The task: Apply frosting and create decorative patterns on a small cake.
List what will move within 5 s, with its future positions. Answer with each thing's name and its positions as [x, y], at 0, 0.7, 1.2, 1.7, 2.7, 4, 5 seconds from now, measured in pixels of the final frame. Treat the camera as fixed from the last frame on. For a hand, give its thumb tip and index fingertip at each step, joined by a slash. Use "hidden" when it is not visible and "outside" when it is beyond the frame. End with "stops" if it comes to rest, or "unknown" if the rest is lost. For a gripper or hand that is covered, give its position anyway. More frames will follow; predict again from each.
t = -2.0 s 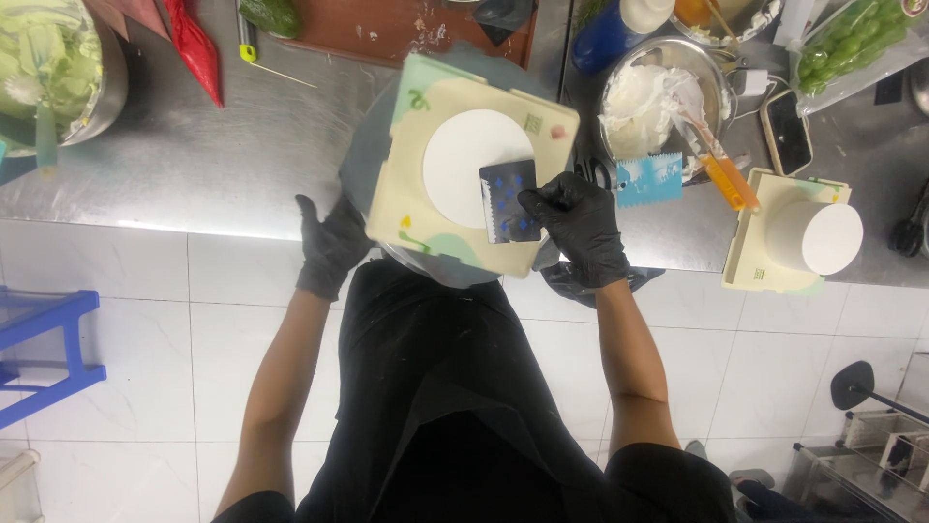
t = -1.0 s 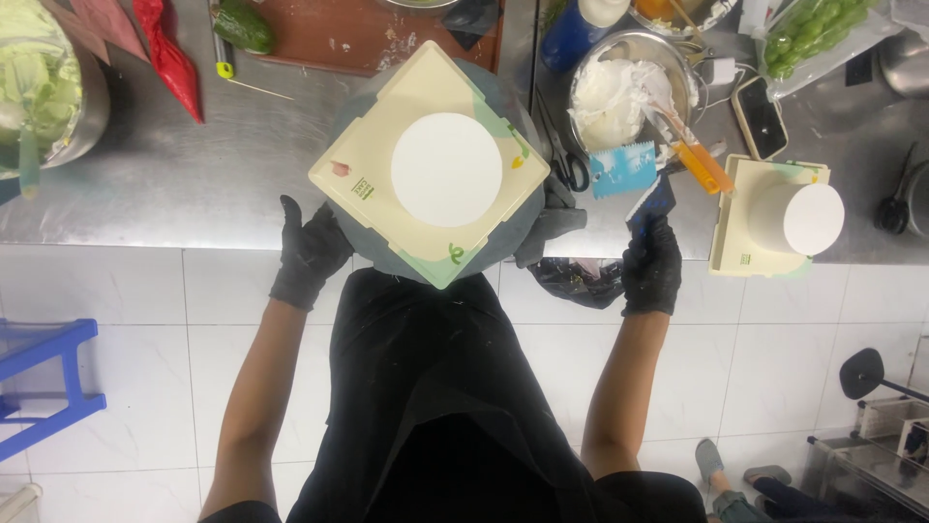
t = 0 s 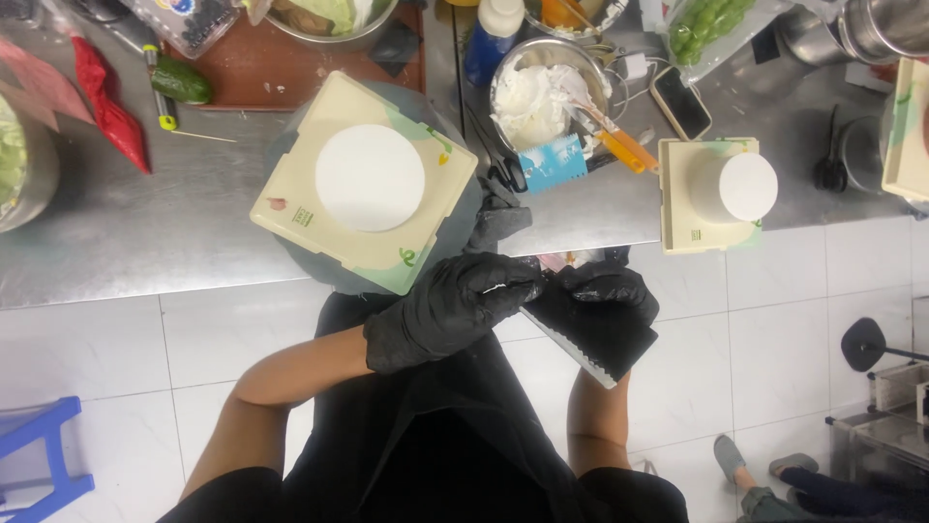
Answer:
black playing-card scraper with blue diamonds: [591, 328] [570, 286] [561, 267] [565, 264] [575, 271] [593, 284] [599, 274]
grey wiping cloth: [498, 222] [498, 222] [498, 222] [498, 222] [498, 222] [519, 208] [581, 262]
left hand: [518, 308]/[537, 279] [628, 288]/[652, 274] [497, 81]/[517, 34] [475, 80]/[478, 43] [571, 120]/[561, 115] [514, 223]/[513, 199] [582, 291]/[577, 269]
right hand: [552, 295]/[582, 290] [591, 262]/[602, 243] [571, 269]/[570, 255] [578, 271]/[576, 251] [581, 275]/[585, 261] [585, 289]/[587, 279] [585, 292]/[583, 278]

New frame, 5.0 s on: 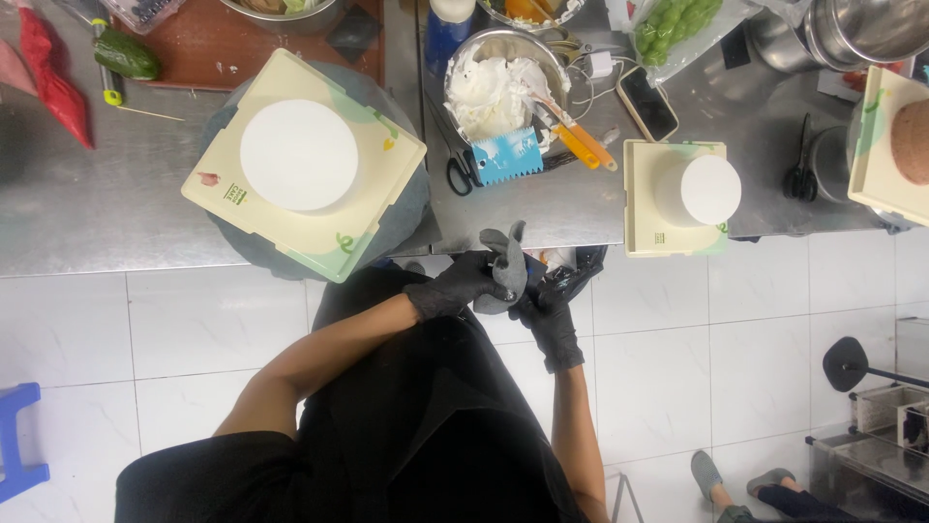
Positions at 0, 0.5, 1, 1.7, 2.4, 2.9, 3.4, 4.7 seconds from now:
black playing-card scraper with blue diamonds: [528, 280] [538, 295] [569, 261] [513, 183] [373, 149] [298, 152] [291, 159] [294, 160]
white frosted cake on square cream board: [300, 157] [300, 157] [300, 157] [292, 167] [274, 162] [294, 159] stops
round grey cake turntable: [315, 171] [315, 171] [315, 171] [308, 181] [283, 171] [300, 167] stops
grey wiping cloth: [504, 267] [508, 258] [465, 216] [451, 218] [451, 218] hidden hidden hidden
left hand: [509, 298]/[509, 274] [510, 285]/[510, 262] [486, 245]/[476, 217] [261, 264]/[294, 250] [234, 250]/[289, 240] [300, 283]/[296, 281] [297, 283]/[292, 280] [298, 287]/[297, 288]
right hand: [514, 298]/[512, 284] [542, 311]/[539, 301] [567, 282]/[566, 285] [528, 204]/[526, 204] [405, 172]/[415, 160] [331, 168]/[325, 146] [327, 171]/[322, 150] [332, 174]/[324, 155]

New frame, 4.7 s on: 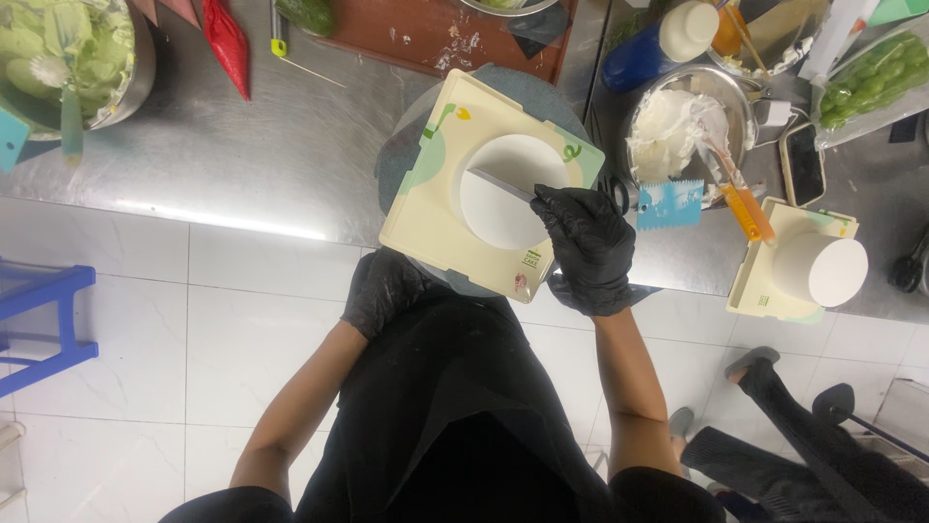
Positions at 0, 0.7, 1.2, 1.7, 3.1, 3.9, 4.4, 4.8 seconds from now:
black playing-card scraper with blue diamonds: [505, 186] [502, 184] [498, 184] [498, 185] [515, 195] [534, 204] [549, 214] [560, 218]
left hand: [413, 271]/[410, 271] [413, 272]/[408, 275] [411, 272]/[408, 276] [414, 273]/[410, 278] [413, 271]/[406, 278] [421, 260]/[415, 251] [444, 258]/[436, 228] [418, 239]/[428, 222]
right hand: [541, 214]/[543, 194] [537, 218]/[536, 195] [533, 212]/[537, 190] [533, 215]/[536, 192] [549, 225]/[553, 204] [569, 236]/[574, 214] [582, 246]/[592, 224] [595, 252]/[605, 231]

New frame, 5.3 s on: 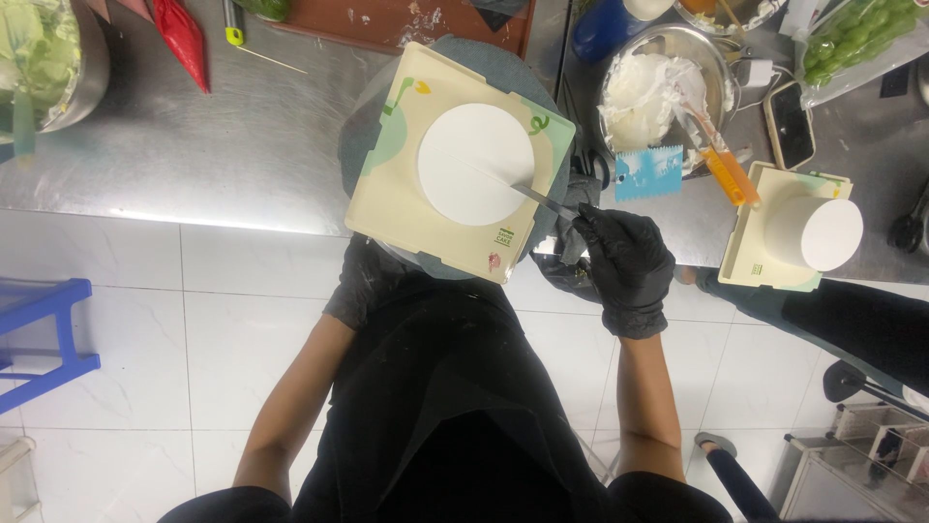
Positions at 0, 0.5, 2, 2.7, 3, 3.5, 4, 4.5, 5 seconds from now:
black playing-card scraper with blue diamonds: [547, 200] [574, 218] [590, 252] [602, 220] [510, 206] [495, 198] stops
left hand: [365, 216]/[403, 211] [359, 213]/[400, 208] [423, 234]/[414, 203] [439, 244]/[412, 181] [435, 265]/[416, 218] [426, 255]/[406, 211] [428, 253]/[410, 210] [429, 246]/[414, 206] [432, 246]/[411, 201]
right hand: [581, 229]/[590, 211] [606, 246]/[618, 230] [592, 260]/[597, 269] [606, 266]/[619, 260] [522, 245]/[537, 231] [508, 236]/[518, 220] [506, 234]/[516, 219] stops

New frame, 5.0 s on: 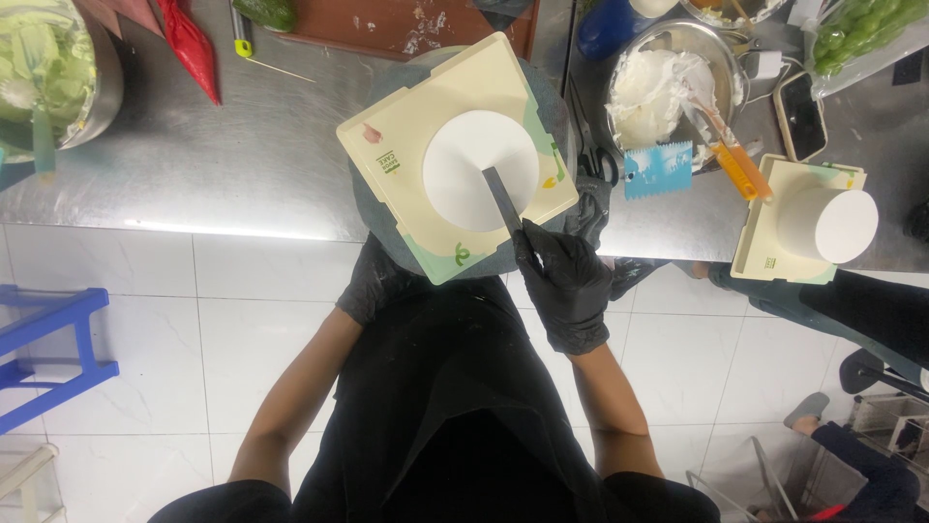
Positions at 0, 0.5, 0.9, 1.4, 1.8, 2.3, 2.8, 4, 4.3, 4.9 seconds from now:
black playing-card scraper with blue diamonds: [504, 203] [504, 203] [507, 208] [512, 216] [520, 228] [530, 249] [556, 271] [620, 231] [607, 220] [580, 200]
left hand: [445, 252]/[424, 207] [442, 247]/[425, 206] [437, 240]/[424, 207] [442, 240]/[426, 202] [441, 238]/[426, 199] [447, 237]/[426, 198] [373, 200]/[416, 194] [322, 195]/[387, 200] [313, 190]/[378, 188] [311, 191]/[364, 187]
right hand: [519, 240]/[528, 223] [521, 244]/[529, 226] [522, 245]/[531, 229] [526, 254]/[538, 236] [535, 264]/[545, 249] [545, 288]/[554, 270] [570, 313]/[587, 299] [605, 257]/[612, 255] [560, 253]/[561, 243] [576, 212]/[571, 216]

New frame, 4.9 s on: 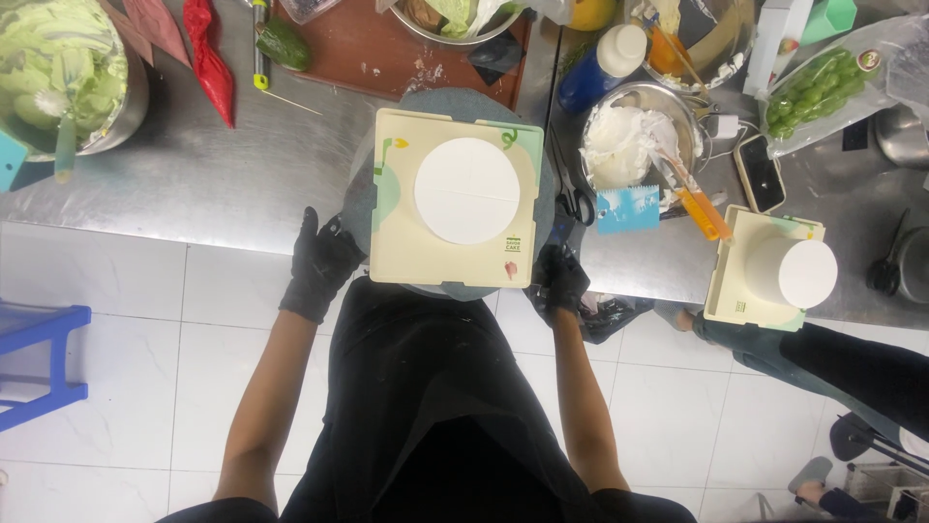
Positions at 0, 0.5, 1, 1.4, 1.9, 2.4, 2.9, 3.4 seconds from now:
left hand: [308, 209]/[357, 210] [350, 266]/[363, 260] [370, 279]/[375, 269] [351, 255]/[348, 240] [337, 211]/[341, 213] [326, 212]/[336, 197] [249, 164]/[225, 147] [328, 189]/[318, 189]
right hand: [555, 248]/[550, 251] [562, 272]/[540, 281] [539, 283]/[534, 284] [542, 282]/[536, 282] [540, 278]/[531, 281] [543, 282]/[534, 284] [601, 281]/[603, 262] [568, 290]/[573, 286]

